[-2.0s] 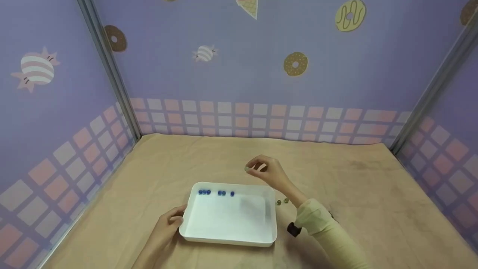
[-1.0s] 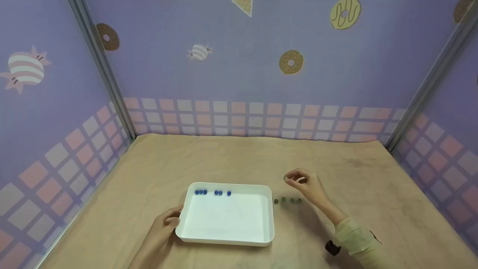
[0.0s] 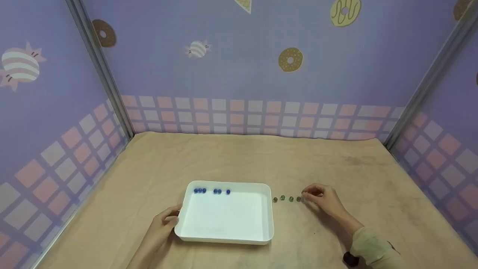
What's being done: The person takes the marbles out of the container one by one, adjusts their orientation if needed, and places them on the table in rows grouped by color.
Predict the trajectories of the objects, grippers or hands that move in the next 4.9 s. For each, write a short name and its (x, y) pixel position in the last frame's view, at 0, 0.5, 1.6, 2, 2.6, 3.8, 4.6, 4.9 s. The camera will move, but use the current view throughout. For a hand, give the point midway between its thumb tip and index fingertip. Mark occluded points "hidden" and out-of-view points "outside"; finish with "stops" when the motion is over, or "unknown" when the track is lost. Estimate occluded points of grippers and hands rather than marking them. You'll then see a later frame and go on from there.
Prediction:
right hand: (300, 190) (302, 195) (302, 197) (302, 196) (301, 196) (304, 188) (297, 172) (288, 171)

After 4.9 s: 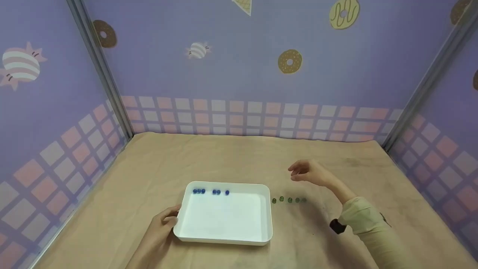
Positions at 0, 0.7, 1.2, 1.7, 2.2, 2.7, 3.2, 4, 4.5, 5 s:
right hand: (287, 172) (255, 170) (239, 172) (229, 179) (226, 183) (227, 188) (227, 190) (229, 190) (229, 191) (227, 195)

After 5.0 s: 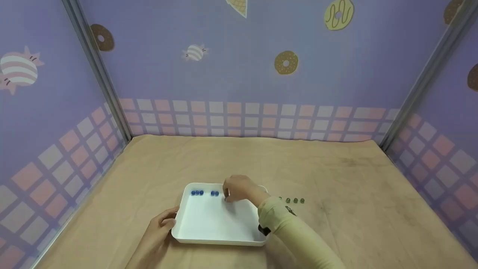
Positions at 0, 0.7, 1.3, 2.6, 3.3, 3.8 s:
blue glass marble: (225, 199) (232, 193) (257, 184) (273, 209) stops
right hand: (225, 196) (230, 191) (254, 182) (271, 206) stops

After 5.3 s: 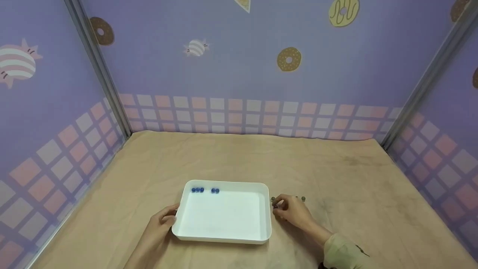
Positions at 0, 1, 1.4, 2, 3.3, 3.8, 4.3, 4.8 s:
right hand: (271, 204) (270, 207) (271, 205) (267, 192) (238, 168) (229, 169) (219, 175) (214, 182)

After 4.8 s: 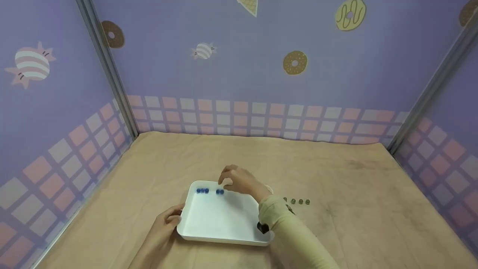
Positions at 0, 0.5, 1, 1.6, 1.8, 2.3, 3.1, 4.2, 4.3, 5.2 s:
blue glass marble: (222, 192) (222, 192) (222, 192) (223, 192) (224, 192) (223, 191) (223, 179) (249, 177) (253, 179) (279, 190)
right hand: (219, 183) (219, 188) (219, 189) (221, 189) (221, 189) (220, 189) (218, 175) (246, 174) (250, 176) (276, 187)

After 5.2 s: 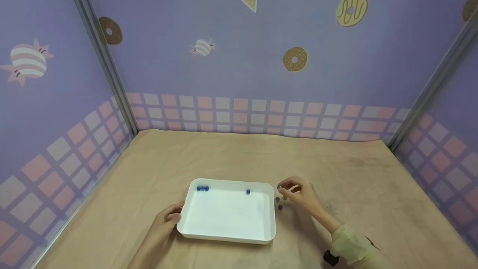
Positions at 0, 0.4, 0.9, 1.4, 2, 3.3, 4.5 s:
blue glass marble: (279, 188) (285, 192) (288, 200) (288, 206) stops
right hand: (276, 184) (281, 188) (285, 198) (285, 203) stops

